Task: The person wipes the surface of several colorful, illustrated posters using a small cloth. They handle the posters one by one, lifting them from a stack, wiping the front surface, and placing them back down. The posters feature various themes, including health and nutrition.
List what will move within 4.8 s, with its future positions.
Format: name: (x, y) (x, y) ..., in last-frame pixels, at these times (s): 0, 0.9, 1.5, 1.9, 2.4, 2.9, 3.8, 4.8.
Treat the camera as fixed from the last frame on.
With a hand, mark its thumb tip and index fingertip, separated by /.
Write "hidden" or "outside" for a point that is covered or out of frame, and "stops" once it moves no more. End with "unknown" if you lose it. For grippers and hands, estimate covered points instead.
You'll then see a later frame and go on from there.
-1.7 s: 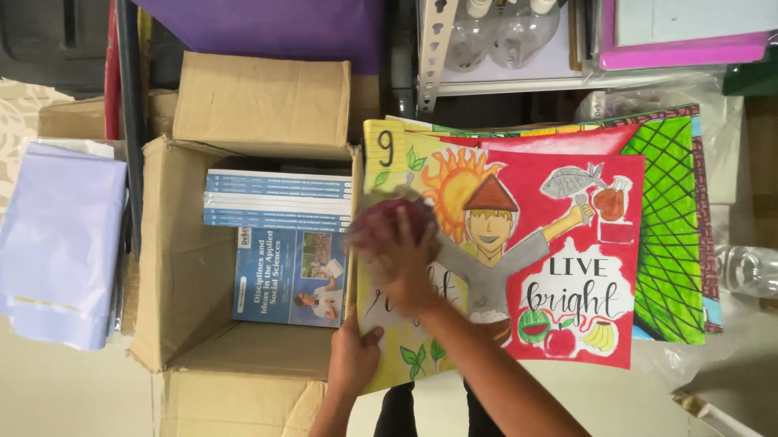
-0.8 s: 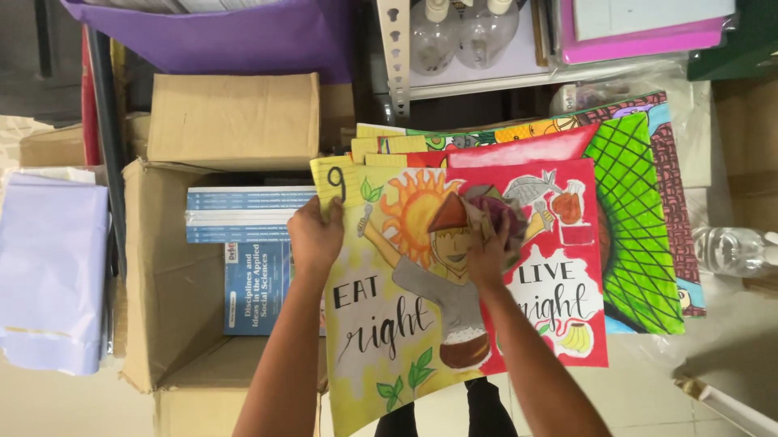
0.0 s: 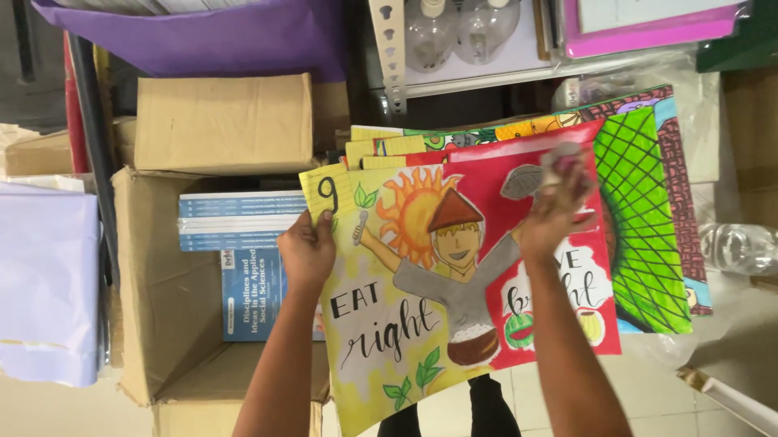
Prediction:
small magenta and beige cloth: (566, 170) (553, 204) (643, 256) (668, 296) (663, 275) (592, 207) (615, 293) (671, 345)
yellow and red 'Eat right, Live bright' poster (number 9): (459, 269) (469, 277) (476, 279) (492, 293) (479, 282) (465, 270) (469, 266) (462, 266)
left hand: (328, 211)/(327, 214) (330, 212)/(326, 226) (339, 217)/(336, 223) (464, 290)/(460, 278) (578, 331)/(555, 298) (552, 339)/(546, 273) (549, 333)/(546, 268) (511, 309)/(529, 276)
right hand: (549, 185)/(570, 160) (507, 216)/(508, 189) (599, 259)/(606, 235) (724, 313)/(694, 274) (699, 306)/(669, 275) (561, 233)/(564, 204) (605, 334)/(603, 301) (648, 362)/(664, 338)

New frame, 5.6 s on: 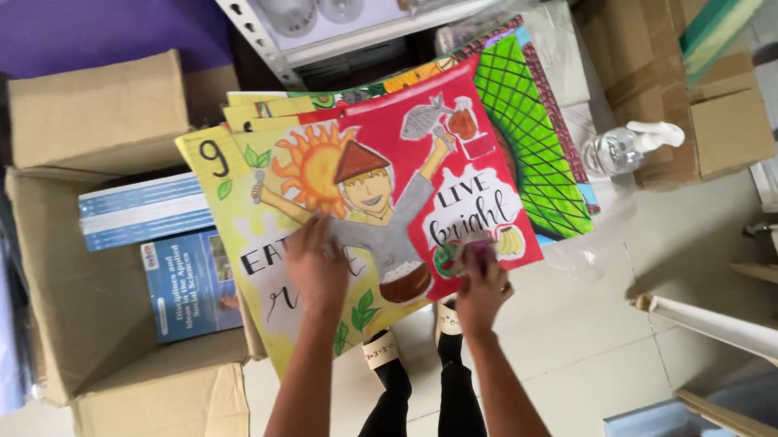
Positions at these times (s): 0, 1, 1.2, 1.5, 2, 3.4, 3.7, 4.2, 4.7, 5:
small magenta and beige cloth: (477, 256) (193, 198) (241, 162) (205, 125) (232, 166) outside (606, 276) (262, 299) (424, 191) (193, 229)
yellow and red 'Eat right, Live bright' poster (number 9): (371, 225) (338, 213) (335, 208) (340, 207) (337, 208) (597, 123) (366, 130) (341, 217) (324, 211) (333, 214)
left hand: (333, 239)/(326, 216) (246, 289)/(222, 270) (245, 291)/(221, 271) (248, 293)/(224, 272) (244, 295)/(224, 277) (266, 275)/(316, 264) (191, 285)/(196, 266) (240, 342)/(226, 343) (232, 343)/(216, 338) (232, 346)/(214, 339)
right hand: (466, 281)/(470, 249) (225, 219)/(185, 203) (242, 178)/(241, 167) (227, 166)/(196, 133) (250, 186)/(228, 164) outside (569, 243)/(571, 237) (248, 346)/(236, 304) (415, 214)/(411, 186) (197, 270)/(163, 248)

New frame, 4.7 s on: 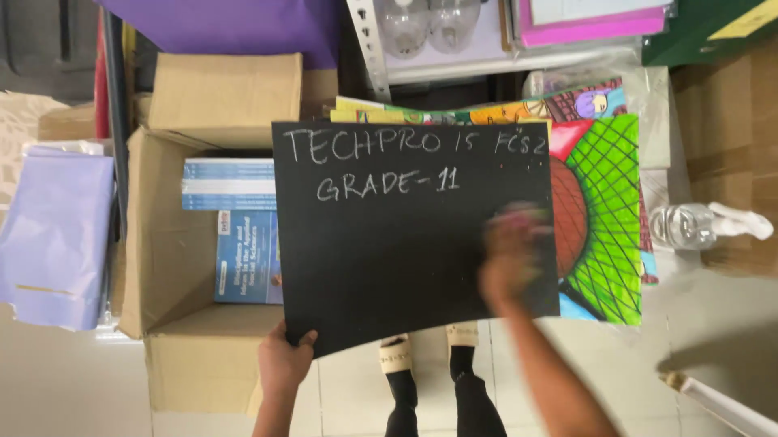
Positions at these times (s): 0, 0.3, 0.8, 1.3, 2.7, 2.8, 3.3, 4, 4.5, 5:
small magenta and beige cloth: (518, 228) (310, 226) (400, 156) (541, 210) (461, 341) (431, 341) (400, 350) (446, 377) (573, 365) (610, 366)
yellow and red 'Eat right, Live bright' poster (number 9): (416, 228) (422, 233) (435, 246) (435, 250) (227, 301) (207, 303) (235, 236) (184, 223) stops
sunburst, basket and green net poster (number 8): (593, 218) (593, 218) (593, 218) (593, 218) (593, 218) (593, 218) (593, 218) (593, 218) (524, 262) (531, 263)
left hand: (315, 334)/(299, 326) (314, 337)/(297, 327) (310, 339)/(293, 326) (308, 337)/(293, 332) outside outside (68, 321)/(33, 294) (284, 339)/(280, 335) (403, 352)/(389, 318) (405, 333)/(366, 316)
right hand: (502, 248)/(506, 221) (306, 264)/(284, 240) (383, 172)/(394, 141) (522, 230)/(532, 203) (431, 303)/(442, 273) (402, 311)/(407, 282) (389, 344)/(406, 339) (431, 382)/(459, 378) (563, 360)/(600, 359) (613, 364)/(623, 360)

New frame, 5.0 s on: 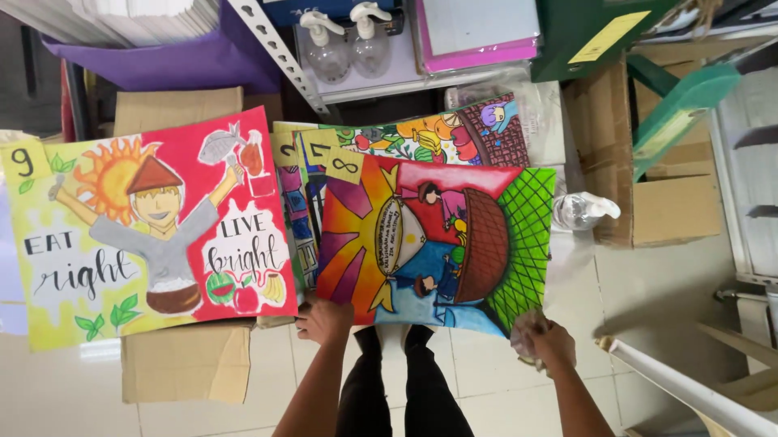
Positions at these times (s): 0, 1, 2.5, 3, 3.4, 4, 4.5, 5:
small magenta and beige cloth: (529, 333) (419, 257) (314, 194) (345, 168) (462, 125) (521, 143) (363, 238) (370, 297)
sunburst, basket and green net poster (number 8): (435, 243) (399, 224) (425, 235) (423, 235) (424, 235) (420, 241) (415, 224) (401, 216)
left hand: (342, 310)/(309, 298) (336, 316)/(334, 290) (337, 318)/(337, 303) (337, 317)/(335, 303) (336, 318)/(332, 302) (336, 323)/(331, 305) (333, 307)/(353, 294) (296, 264)/(342, 244)
right hand: (530, 330)/(540, 327) (421, 284)/(417, 271) (320, 219)/(313, 204) (343, 197)/(333, 183) (458, 136)/(464, 110) (498, 157)/(503, 133) (374, 271)/(369, 236) (389, 316)/(370, 294)

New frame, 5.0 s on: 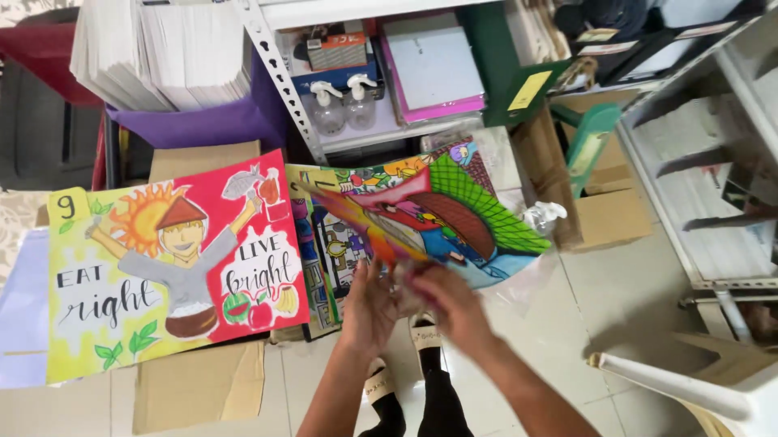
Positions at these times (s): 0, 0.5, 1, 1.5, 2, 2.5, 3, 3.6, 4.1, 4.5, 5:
small magenta and beige cloth: (416, 284) (701, 141) (546, 177) (497, 161) (386, 286) (403, 213) (372, 211) (478, 198) (531, 354) (449, 365) (582, 338)
sunburst, basket and green net poster (number 8): (432, 225) (473, 115) (420, 249) (404, 276) (405, 266) (404, 279) (407, 277) (390, 281) (385, 272) (397, 264) (418, 272)
left hand: (355, 264)/(388, 249) (334, 293)/(343, 267) (375, 351)/(374, 344) (401, 362)/(399, 360) (391, 365)/(398, 365) (397, 373)/(396, 378) (397, 373)/(397, 380) (396, 374)/(402, 381) (395, 369)/(399, 372) (410, 362)/(413, 366) (451, 343)/(453, 345)
right hand: (430, 300)/(417, 279) (701, 104)/(708, 87) (537, 159)/(543, 149) (489, 169)/(497, 160) (400, 315)/(378, 297) (387, 232)/(388, 210) (359, 239)/(355, 226) (468, 218)/(464, 200) (543, 366)/(515, 349) (486, 382)/(454, 371) (563, 377)/(574, 319)

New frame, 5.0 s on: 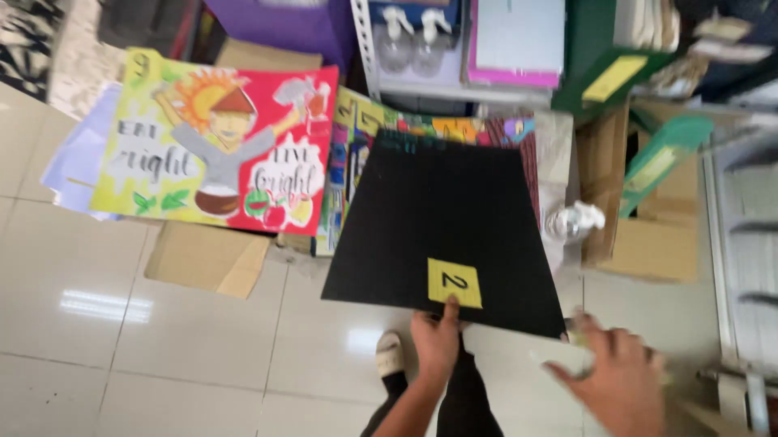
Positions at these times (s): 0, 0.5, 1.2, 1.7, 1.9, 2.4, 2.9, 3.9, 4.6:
small magenta and beige cloth: (586, 334) hidden hidden hidden hidden hidden hidden (348, 163) (418, 236)
sunburst, basket and green net poster (number 8): (444, 225) (527, 150) (393, 220) (225, 163) (199, 137) (204, 132) (213, 137) (203, 136) (209, 140)
left hand: (454, 298)/(455, 303) (449, 226)/(427, 212) (257, 270)/(246, 273) (99, 198)/(88, 196) (84, 167)/(74, 163) (103, 171)/(94, 152) (113, 138)/(106, 124) (104, 127)/(85, 107) (374, 240)/(371, 231)
right hand: (554, 366)/(585, 314) (632, 202)/(641, 188) (517, 216)/(520, 214) (349, 202)/(362, 205) (317, 181)/(333, 185) (331, 196)/(347, 208) (336, 164)/(347, 163) (337, 174)/(351, 161) (436, 235)/(432, 233)

